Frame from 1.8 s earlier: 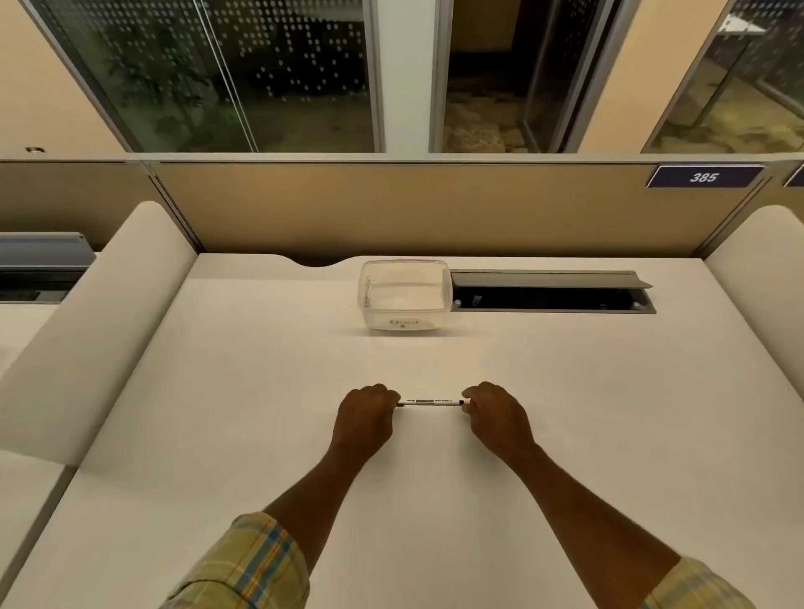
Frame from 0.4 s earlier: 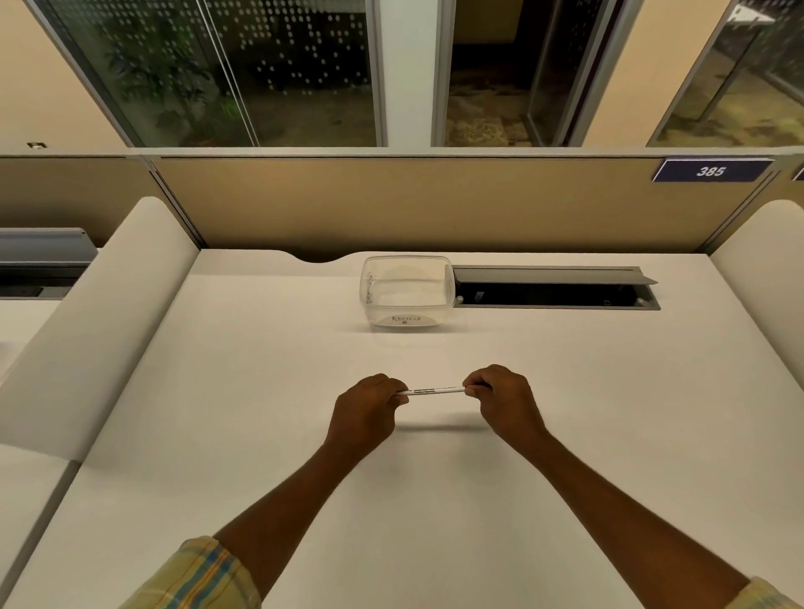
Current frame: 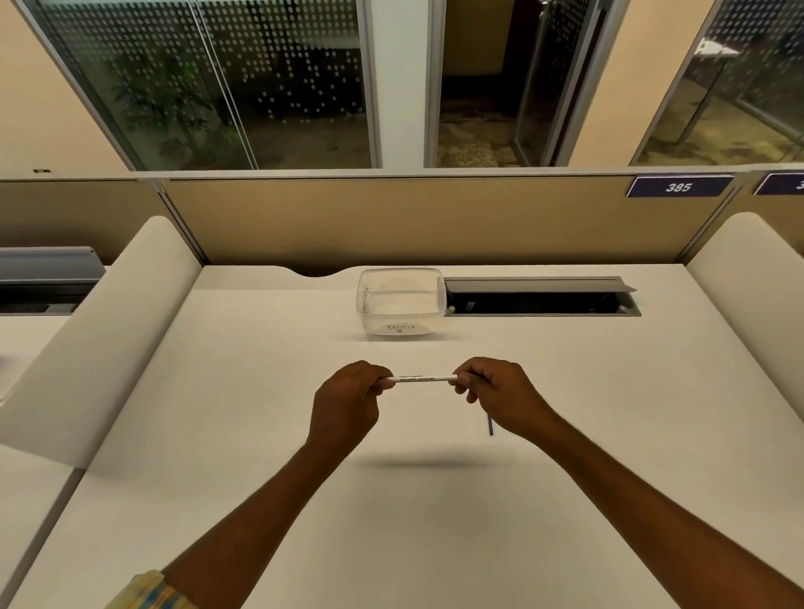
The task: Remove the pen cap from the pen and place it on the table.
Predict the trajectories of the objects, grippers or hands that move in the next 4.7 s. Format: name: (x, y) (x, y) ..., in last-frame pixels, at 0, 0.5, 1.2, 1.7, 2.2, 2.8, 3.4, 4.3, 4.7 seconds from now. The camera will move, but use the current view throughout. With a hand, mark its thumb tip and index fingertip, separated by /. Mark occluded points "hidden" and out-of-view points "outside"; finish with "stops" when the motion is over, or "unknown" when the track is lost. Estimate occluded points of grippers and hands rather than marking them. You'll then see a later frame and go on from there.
left hand: (374, 378)/(385, 381) (365, 387)/(382, 388) (367, 368)/(374, 390) (364, 375)/(373, 388) (360, 372)/(371, 389) (356, 377)/(366, 394) (354, 379)/(365, 395) stops
right hand: (464, 377)/(457, 386) (482, 384)/(469, 393) (485, 372)/(466, 374) (474, 381)/(465, 400) (466, 371)/(458, 385) (463, 381)/(458, 393) (464, 381)/(457, 378) (450, 386)/(454, 394) (456, 376)/(458, 398)

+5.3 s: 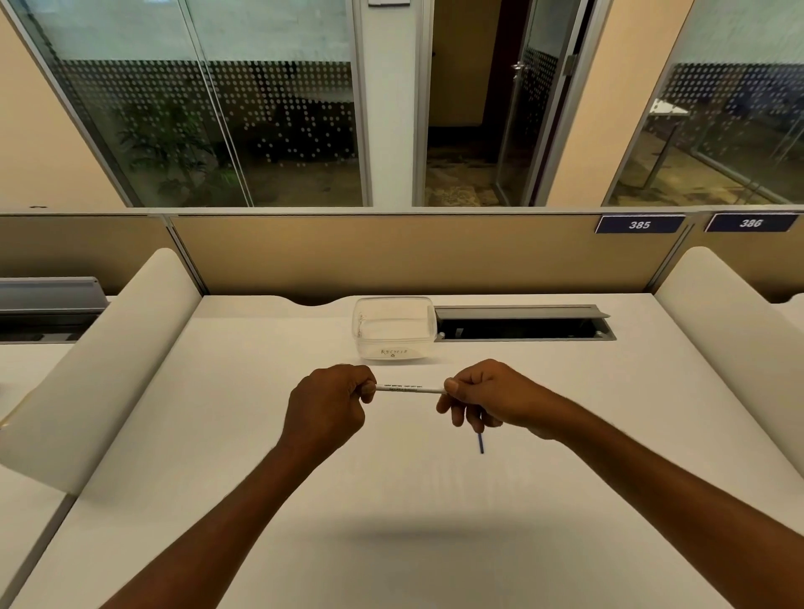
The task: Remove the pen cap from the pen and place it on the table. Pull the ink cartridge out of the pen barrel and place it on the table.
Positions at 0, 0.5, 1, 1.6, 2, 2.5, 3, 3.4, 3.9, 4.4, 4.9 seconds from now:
white pen barrel: (406, 388) (403, 395) (406, 401) (377, 387) (391, 393) (387, 389) (384, 390) (381, 398) (380, 401) (375, 404) (374, 419)
black pen cap: (460, 394) (459, 396) (460, 393) (462, 390) (466, 385) (457, 369) (452, 383) (451, 389) stops
left hand: (350, 391)/(363, 400) (345, 399)/(359, 406) (347, 404)/(361, 412) (328, 394)/(341, 409) (344, 399)/(355, 414) (346, 393)/(358, 405) (346, 393)/(358, 402) (344, 401)/(355, 410) (346, 403)/(355, 413) (345, 416)/(347, 415) (364, 414)/(362, 415)
right hand: (447, 384)/(447, 413) (447, 400)/(444, 408) (448, 402)/(453, 428) (467, 400)/(462, 389) (471, 393)/(469, 384) (466, 380)/(462, 372) (461, 385)/(459, 383) (460, 392)/(460, 389) (462, 396)/(463, 384) (473, 396)/(473, 389) (455, 426)/(454, 422)

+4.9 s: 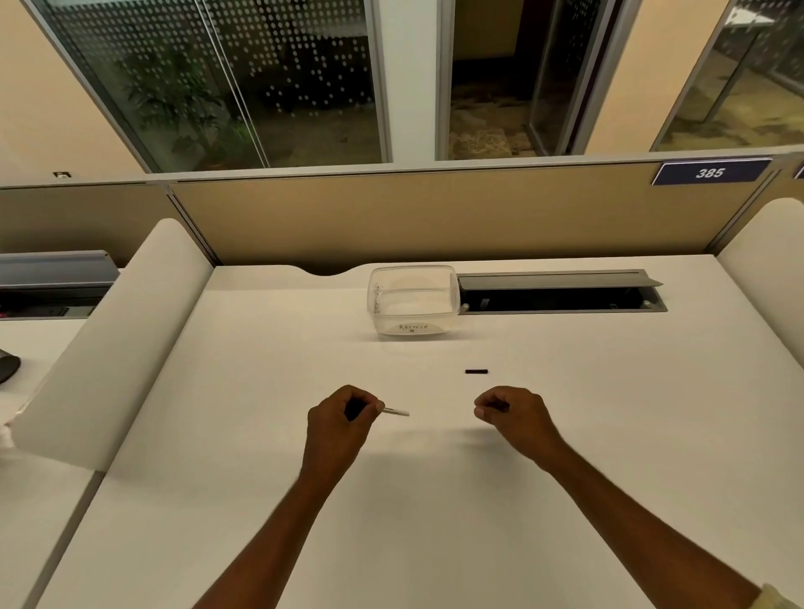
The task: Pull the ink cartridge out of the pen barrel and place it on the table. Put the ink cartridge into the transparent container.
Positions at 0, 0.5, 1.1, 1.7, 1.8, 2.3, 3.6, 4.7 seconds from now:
white pen barrel: (388, 411) (394, 423) (396, 419) (394, 414) (394, 410) (389, 401) (365, 417) (316, 409)
blue ink cartridge: hidden hidden hidden hidden (399, 424) (397, 417) (391, 407) (379, 406)
left hand: (378, 406)/(375, 407) (398, 403)/(392, 410) (393, 403)/(393, 410) (388, 397)/(389, 402) (389, 394)/(390, 400) (383, 384)/(385, 390) (335, 421)/(344, 422) (312, 435)/(317, 442)
right hand: (479, 415)/(478, 410) (479, 432)/(476, 431) (473, 437)/(470, 438) (476, 447)/(473, 448) (478, 445)/(475, 447) (479, 447)/(473, 451) (425, 434)/(425, 434) (394, 404)/(396, 405)

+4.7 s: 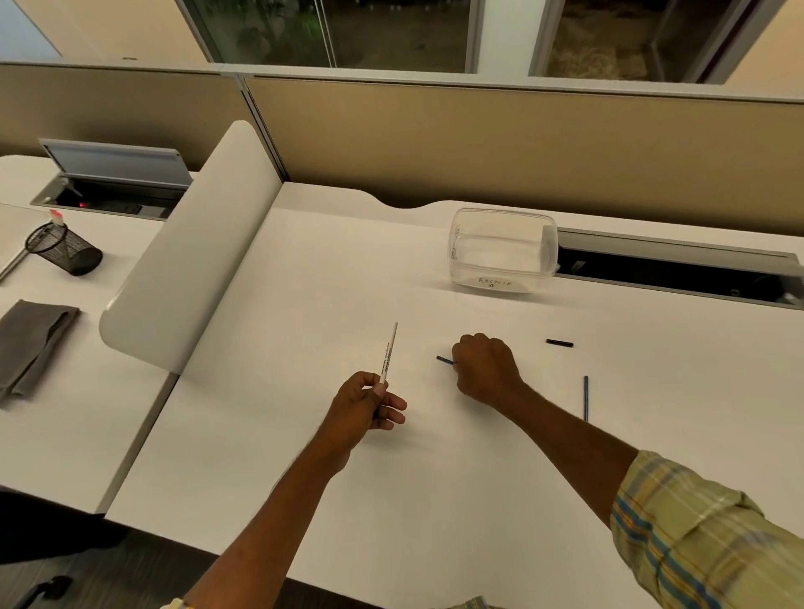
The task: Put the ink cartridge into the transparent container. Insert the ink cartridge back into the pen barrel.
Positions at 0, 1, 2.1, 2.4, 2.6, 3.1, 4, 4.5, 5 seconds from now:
white pen barrel: (388, 357) (411, 351) (420, 346) (427, 356) (438, 367) (465, 390) (471, 402) (478, 401) (478, 402)
blue ink cartridge: (451, 363) (477, 258) (504, 242) stops
blue ink cartridge: (585, 399) (585, 399) (585, 399) (585, 399) (585, 399) (590, 402) (576, 393) (547, 387) (537, 389)
left hand: (382, 383)/(386, 391) (398, 378)/(407, 375) (403, 372)/(412, 370) (410, 384)/(420, 383) (420, 394)/(429, 393) (443, 415)/(453, 415) (445, 425)/(456, 425) stops
right hand: (466, 363)/(466, 364) (489, 260)/(490, 266) (511, 239)/(512, 245) (546, 284)/(546, 288) (573, 331)/(572, 336) (592, 397)/(598, 409) (584, 402)/(584, 405) (562, 393)/(559, 390) (551, 395)/(551, 392)

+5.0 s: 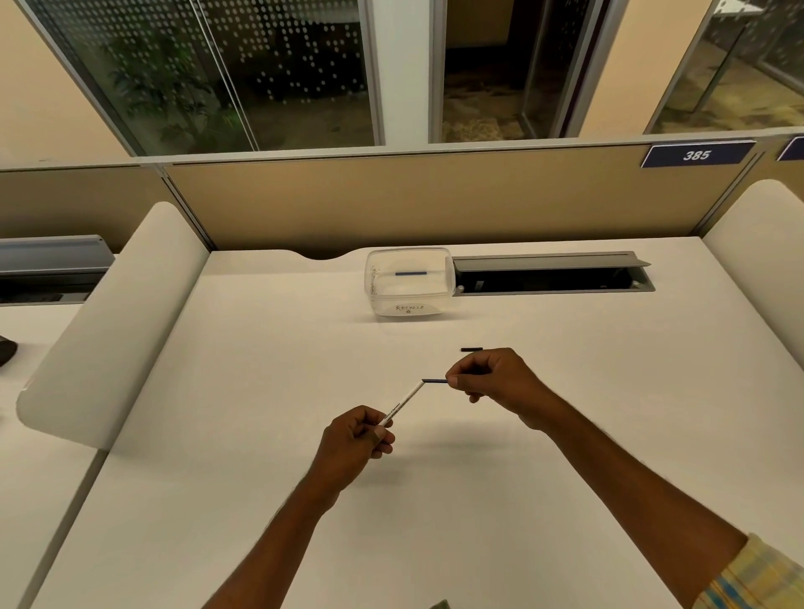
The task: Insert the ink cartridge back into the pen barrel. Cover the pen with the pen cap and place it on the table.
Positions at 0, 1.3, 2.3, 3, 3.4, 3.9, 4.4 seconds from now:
white pen barrel: (400, 407) (407, 405) (398, 390) (395, 394) (396, 401) (397, 407) (403, 406)
black pen cap: (471, 349) (471, 349) (471, 349) (443, 365) (436, 374) (436, 381) (448, 386)
left hand: (375, 432)/(386, 428) (381, 427)/(392, 423) (375, 409)/(384, 407) (370, 416)/(382, 413) (371, 426)/(383, 424) (369, 431)/(382, 428) (368, 425)/(383, 421)
right hand: (452, 383)/(452, 381) (475, 387)/(475, 376) (484, 349)/(484, 349) (456, 367)/(454, 360) (451, 375)/(448, 369) (450, 382)/(448, 377) (448, 391)/(444, 389)

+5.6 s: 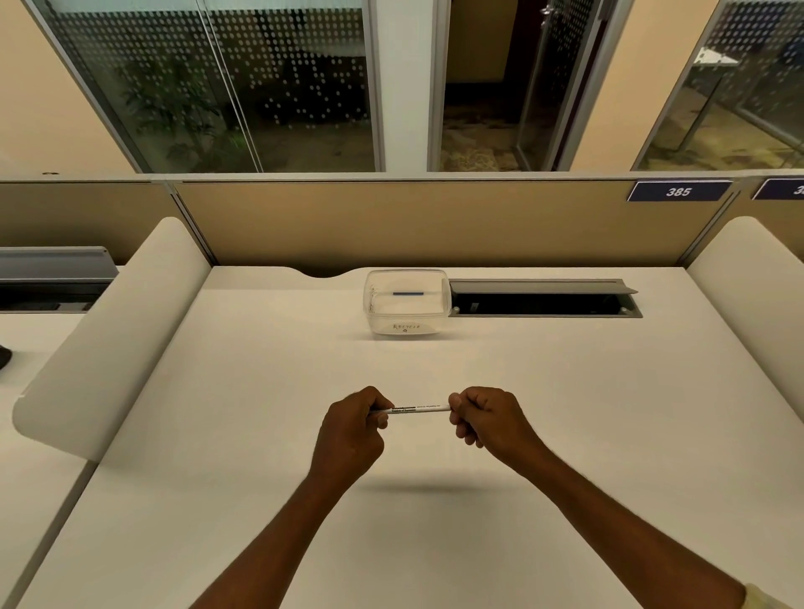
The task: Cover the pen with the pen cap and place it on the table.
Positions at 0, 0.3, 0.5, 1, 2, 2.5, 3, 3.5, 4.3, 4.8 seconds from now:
right hand: (453, 400)/(454, 419) (458, 413)/(452, 416) (458, 410)/(452, 426) (454, 407)/(454, 415) (453, 393)/(453, 415) (460, 405)/(458, 423) (453, 401)/(463, 418) (458, 405)/(458, 416) (459, 408)/(460, 418) (470, 424)/(463, 430)

